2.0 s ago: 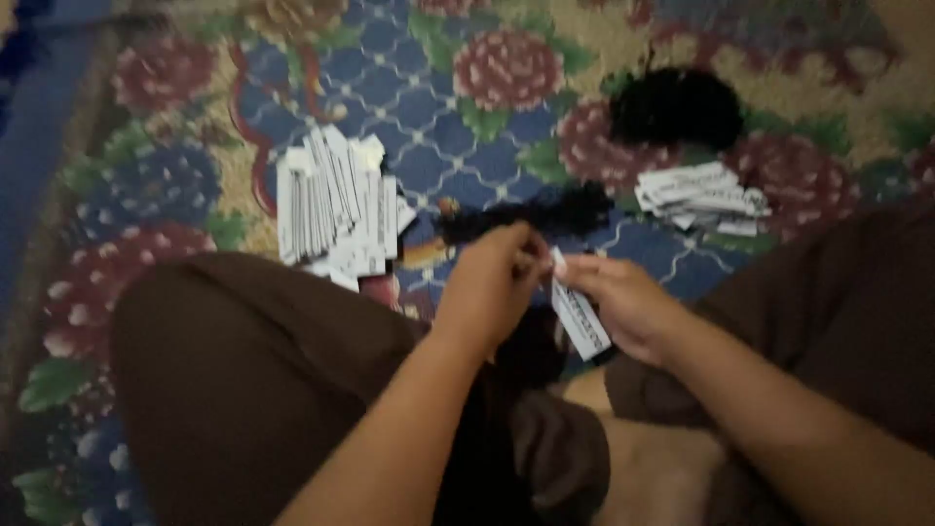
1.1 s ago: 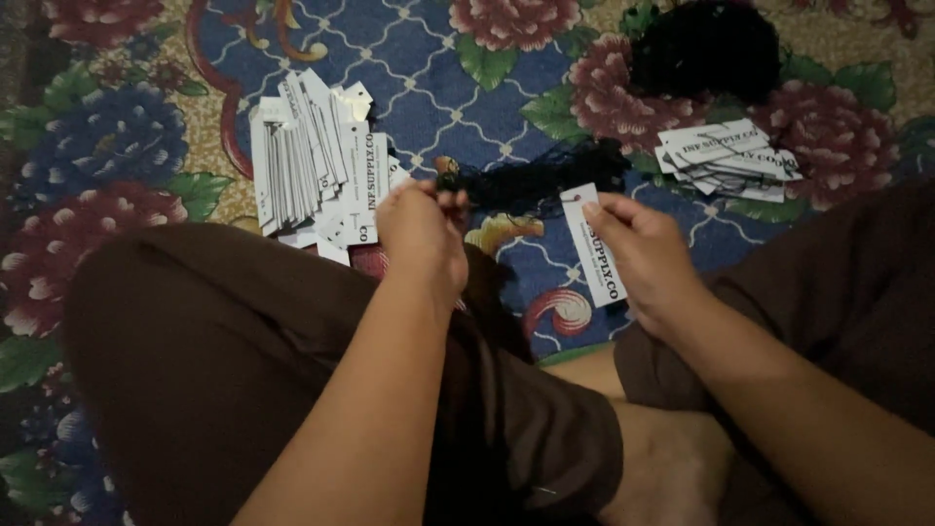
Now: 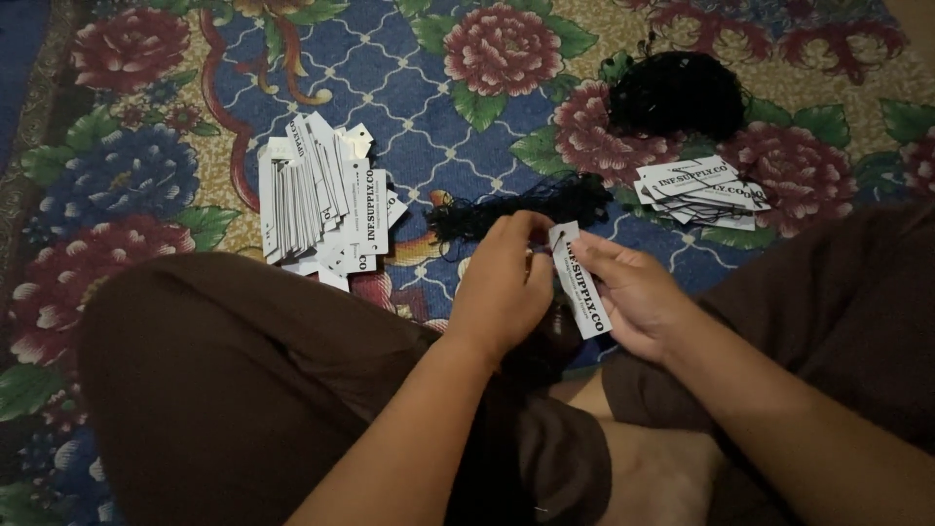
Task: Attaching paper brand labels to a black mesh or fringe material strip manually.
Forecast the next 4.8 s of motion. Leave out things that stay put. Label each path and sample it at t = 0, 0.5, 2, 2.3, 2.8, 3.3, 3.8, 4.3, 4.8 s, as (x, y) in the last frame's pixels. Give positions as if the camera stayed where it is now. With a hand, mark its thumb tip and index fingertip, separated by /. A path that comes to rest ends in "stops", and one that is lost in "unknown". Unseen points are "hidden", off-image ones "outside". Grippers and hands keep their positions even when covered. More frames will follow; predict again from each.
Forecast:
white paper brand label: (580, 281) (579, 295) (538, 244) (555, 227) (548, 217) (547, 289) (548, 262) (542, 237) (538, 222)
thin black tag string: (552, 244) (558, 249) (538, 249) (532, 236) (524, 236) (548, 266) (546, 257) (542, 243) (513, 224)
left hand: (537, 263)/(552, 233) (559, 255)/(557, 254) (517, 244)/(510, 256) (506, 221)/(508, 232) (494, 212)/(497, 220) (522, 249)/(510, 248) (509, 243)/(501, 247) (505, 226)/(504, 232) (486, 219)/(480, 227)
right hand: (581, 247)/(569, 236) (592, 215)/(537, 232) (563, 271)/(552, 241) (566, 267)/(557, 243) (568, 276)/(568, 251) (570, 261)/(572, 232) (580, 255)/(602, 225) (577, 254)/(596, 231) (637, 206)/(622, 212)

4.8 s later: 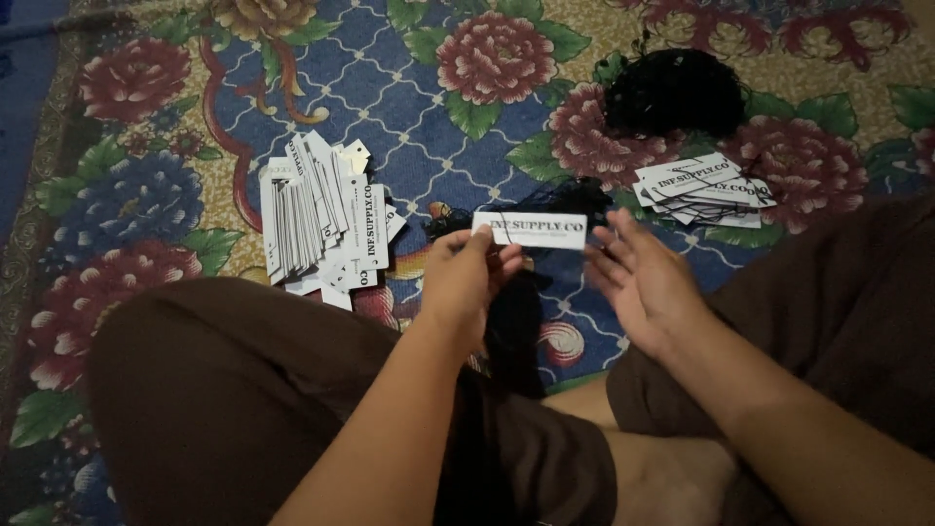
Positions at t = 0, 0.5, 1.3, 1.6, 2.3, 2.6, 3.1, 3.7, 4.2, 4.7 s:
white paper brand label: (529, 229) (569, 227) (698, 154) (702, 172) (690, 162) stops
thin black tag string: (505, 232) (553, 234) (685, 158) (686, 177) hidden hidden hidden hidden hidden hidden
thin black tag string: hidden hidden hidden hidden hidden hidden (546, 261) (534, 255) (539, 245) (518, 226)
left hand: (478, 229)/(475, 236) (516, 240)/(509, 249) (505, 247)/(511, 254) (507, 255)/(508, 259) (482, 259)/(477, 254) (511, 284)/(501, 252) (511, 303)/(503, 270) (519, 282)/(522, 267) (507, 254)/(501, 256) (441, 238)/(437, 242)
right hand: (625, 210)/(613, 216) (607, 232)/(616, 239) (741, 171)/(739, 155) (739, 185)/(762, 165) (632, 201)/(623, 177) (568, 279)/(563, 250) (577, 275)/(577, 267) (553, 290)/(535, 243) (571, 246)/(567, 242) (601, 219)/(597, 218)

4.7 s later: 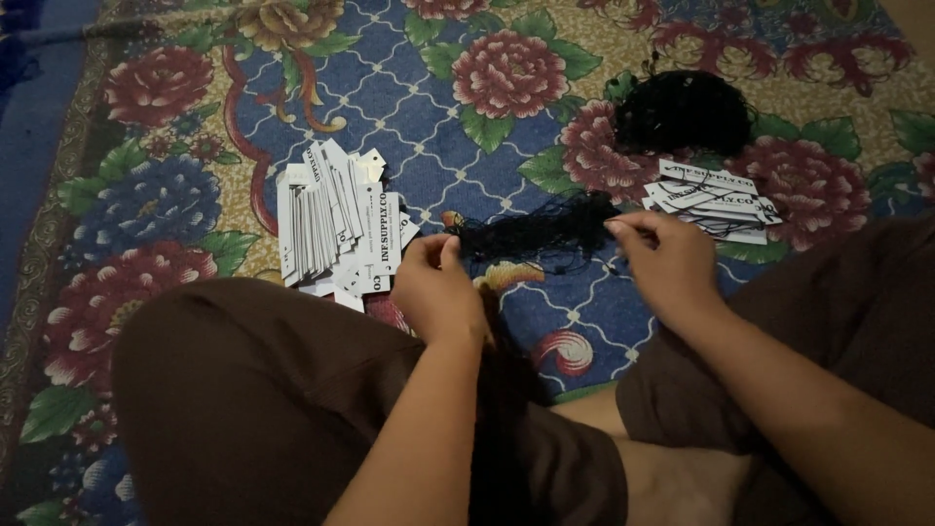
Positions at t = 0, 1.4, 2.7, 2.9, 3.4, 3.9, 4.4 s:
white paper brand label: (389, 232) (389, 232) (545, 287) (560, 323) (559, 312) (563, 310) (552, 310)
thin black tag string: (533, 234) (553, 268) (564, 267) (560, 272) (563, 268) (548, 264) (553, 262)
left hand: (457, 244)/(453, 247) (513, 275)/(504, 265) (545, 255)/(553, 246) (557, 285)/(555, 280) (556, 275)/(549, 271) (556, 266)/(539, 262) (552, 267)/(545, 267)
right hand: (616, 230)/(612, 228) (567, 266)/(565, 265) (570, 264)/(566, 261) (566, 268)/(560, 263) (566, 269)/(558, 260) (556, 271)/(547, 264) (565, 272)/(550, 268)

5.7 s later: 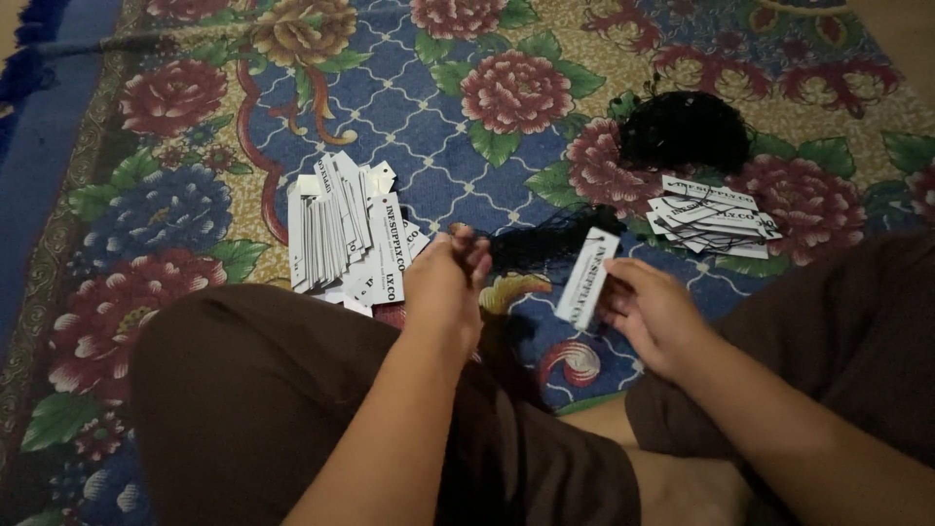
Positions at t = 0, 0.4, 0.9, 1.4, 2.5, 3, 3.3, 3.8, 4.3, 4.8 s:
white paper brand label: (587, 278) (609, 276) (613, 266) (576, 292) (568, 260) (551, 281) (532, 280) (536, 267) (542, 249) (602, 210)
thin black tag string: (541, 238) (541, 243) (545, 244) (540, 264) (531, 264) (547, 280) (548, 281) (550, 275) (559, 251) (599, 215)
left hand: (436, 231)/(454, 232) (449, 234)/(459, 242) (464, 267)/(471, 269) (539, 249)/(531, 256) (524, 241)/(533, 248) (511, 258)/(512, 273) (498, 260)/(502, 269) (494, 251)/(505, 256) (490, 241)/(501, 246) (520, 250)/(520, 253)
right hand: (607, 262)/(601, 263) (624, 259)/(615, 261) (626, 247)/(615, 255) (582, 269)/(574, 273) (607, 235)/(580, 269) (578, 281)/(581, 263) (586, 277)/(583, 269) (570, 299)/(573, 281) (581, 281)/(581, 281) (652, 221)/(652, 222)

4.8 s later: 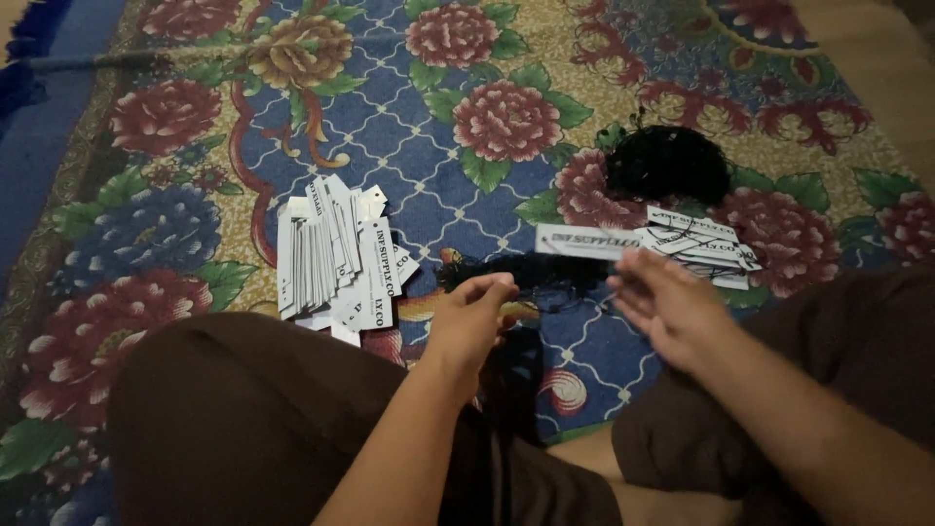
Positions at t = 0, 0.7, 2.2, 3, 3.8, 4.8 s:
white paper brand label: (590, 243) (702, 242) stops
thin black tag string: (587, 245) (685, 247) hidden hidden hidden hidden
thin black tag string: hidden hidden (544, 307) (544, 313) (545, 330) (549, 317)
left hand: (510, 279)/(510, 281) (500, 288)/(508, 290) (520, 304)/(517, 305) (524, 313)/(520, 313) (542, 339)/(543, 306) (541, 321)/(536, 325)
right hand: (639, 253)/(639, 253) (747, 238)/(746, 227) (565, 336)/(559, 303) (567, 336)/(566, 320) (555, 339)/(558, 328) (559, 328)/(558, 318)

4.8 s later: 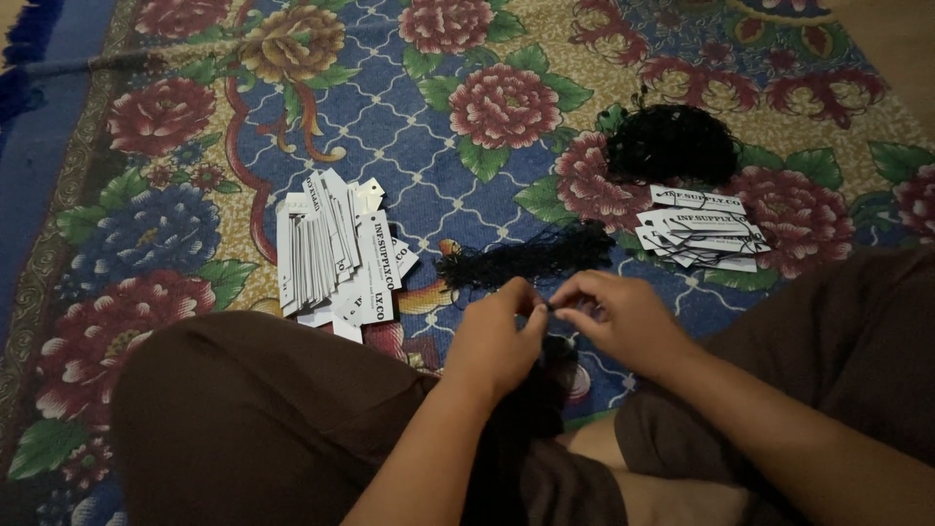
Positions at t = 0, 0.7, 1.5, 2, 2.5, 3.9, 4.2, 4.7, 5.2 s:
thin black tag string: (549, 307) (544, 303) (548, 311) (550, 305) (557, 300) (526, 258) (528, 258) (554, 296) (564, 298)
left hand: (541, 312)/(537, 315) (525, 278)/(529, 288) (542, 311)/(539, 305) (545, 311)/(543, 310) (518, 299)/(522, 297) (433, 279)/(434, 280) (446, 270)/(448, 271) (536, 289)/(518, 283) (542, 301)/(538, 306)
right hand: (560, 318)/(559, 308) (562, 322)/(560, 303) (561, 321)/(556, 311) (559, 316)/(553, 308) (577, 282)/(575, 275) (622, 243)/(617, 247) (614, 252)/(609, 254) (585, 295)/(560, 253) (605, 274)/(580, 251)

